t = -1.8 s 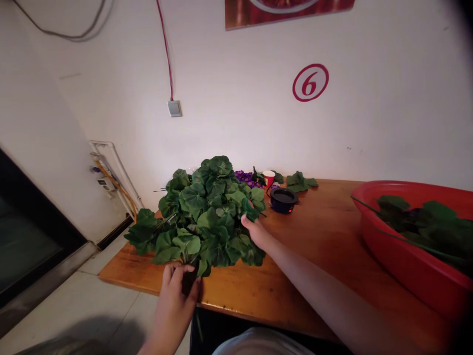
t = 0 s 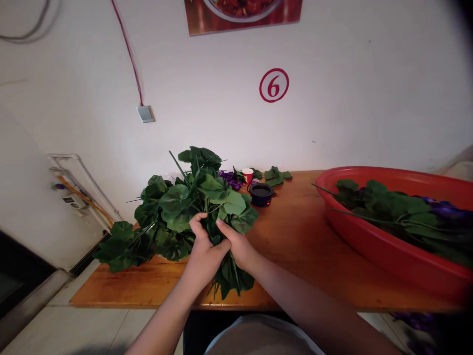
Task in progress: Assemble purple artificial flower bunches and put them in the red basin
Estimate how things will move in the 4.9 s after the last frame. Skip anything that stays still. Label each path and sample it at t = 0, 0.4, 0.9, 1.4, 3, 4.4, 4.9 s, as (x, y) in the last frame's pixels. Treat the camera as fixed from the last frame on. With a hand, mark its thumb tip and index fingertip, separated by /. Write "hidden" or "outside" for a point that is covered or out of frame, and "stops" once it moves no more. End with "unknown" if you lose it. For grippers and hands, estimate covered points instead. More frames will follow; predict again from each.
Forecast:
large bundle of green leaf stems: (211, 217) (206, 201) (193, 177) (208, 132) (301, 171) stops
left hand: (228, 237)/(208, 217) (229, 224)/(208, 202) (221, 212)/(194, 185) (231, 165)/(208, 141) (269, 145)/(273, 142) (209, 223)/(197, 213) (212, 220)/(203, 211)
right hand: (219, 221)/(214, 212) (218, 204)/(212, 193) (209, 188)/(199, 178) (220, 143)/(212, 143) unknown

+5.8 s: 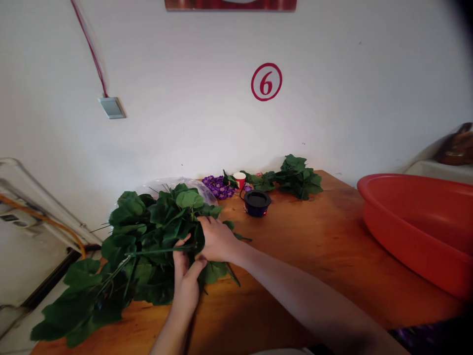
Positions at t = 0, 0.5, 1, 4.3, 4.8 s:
small bunch of green leaf stems: (188, 225) (210, 207) (291, 116) (277, 170) (277, 170)
green leaf sprig: hidden hidden hidden (317, 187) (308, 173)
tangled bunch of green leaf stems: hidden (142, 229) (142, 229) (187, 222) (179, 215)
left hand: (203, 255)/(190, 236) (198, 264)/(192, 245) (190, 249)/(187, 226) (193, 236)/(192, 233) (185, 232)/(179, 227)
right hand: (198, 256)/(197, 220) (219, 230)/(218, 222) (285, 147)/(289, 132) (338, 224)/(334, 220) (308, 181)/(309, 185)

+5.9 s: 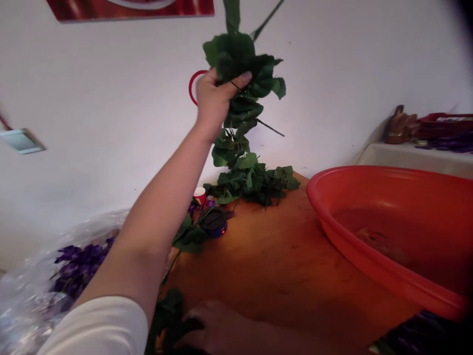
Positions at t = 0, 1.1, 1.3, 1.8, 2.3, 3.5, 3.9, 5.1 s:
tangled bunch of green leaf stems: (240, 79) (271, 181) (271, 181) (271, 181) (271, 181) hidden hidden hidden
green leaf sprig: (194, 233) (190, 236) (181, 212) (244, 158) hidden hidden hidden hidden
handful of green leaf stems: (169, 320) (169, 320) (169, 320) (169, 320) (169, 320) outside outside (220, 176)
left hand: (248, 80)/(239, 81) (213, 202)/(207, 208) (191, 173)/(190, 178) (204, 147)/(200, 146) (87, 340)/(104, 294) unknown
right hand: outside/(175, 346) outside/(189, 340) outside/(190, 339) outside/(191, 340) (211, 349)/outside outside outside (233, 189)/(230, 170)

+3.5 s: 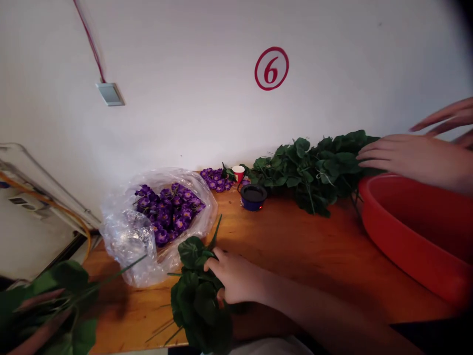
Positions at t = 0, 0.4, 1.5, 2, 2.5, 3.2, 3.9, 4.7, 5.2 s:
handful of green leaf stems: (198, 294) (210, 280) (296, 145) (278, 153) (281, 159) stops
green leaf sprig with thick stem: hidden hidden hidden hidden hidden (314, 189) (310, 191) (296, 232) (279, 251)
right hand: (219, 300)/(206, 270) (229, 292)/(218, 277) (301, 160)/(302, 142) (284, 143)/(283, 131) (286, 125)/(290, 114) (310, 183)/(303, 190) (306, 202)/(309, 206) (322, 269)/(326, 280) (250, 302)/(244, 299)

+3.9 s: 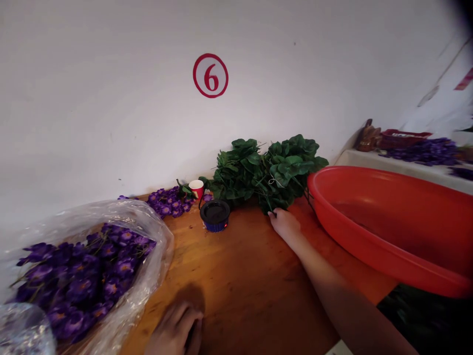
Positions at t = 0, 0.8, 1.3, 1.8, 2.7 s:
green leaf sprig with thick stem: (271, 199) (264, 252) (249, 290) (245, 288) (209, 306)
clear plastic bag of purple flowers: (74, 286) (74, 286) (74, 286) (74, 286) (88, 285)
left hand: (200, 320)/(202, 320) (201, 327)/(204, 327) (224, 333)/(229, 328) (213, 339)/(221, 330) (122, 315)/(111, 294)
right hand: (269, 211)/(272, 214) (296, 291)/(302, 303) outside outside (232, 292)/(239, 299)

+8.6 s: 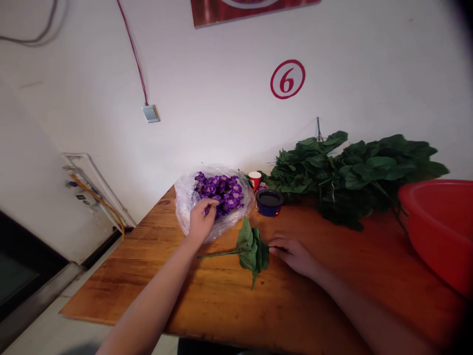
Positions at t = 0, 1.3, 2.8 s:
handful of purple flower heads: hidden (213, 203) (260, 225)
left hand: (214, 205)/(219, 203) (214, 194)/(216, 196) (262, 233)/(269, 231)
right hand: (269, 248)/(270, 255) (268, 250)/(263, 249) (266, 229)/(266, 207)

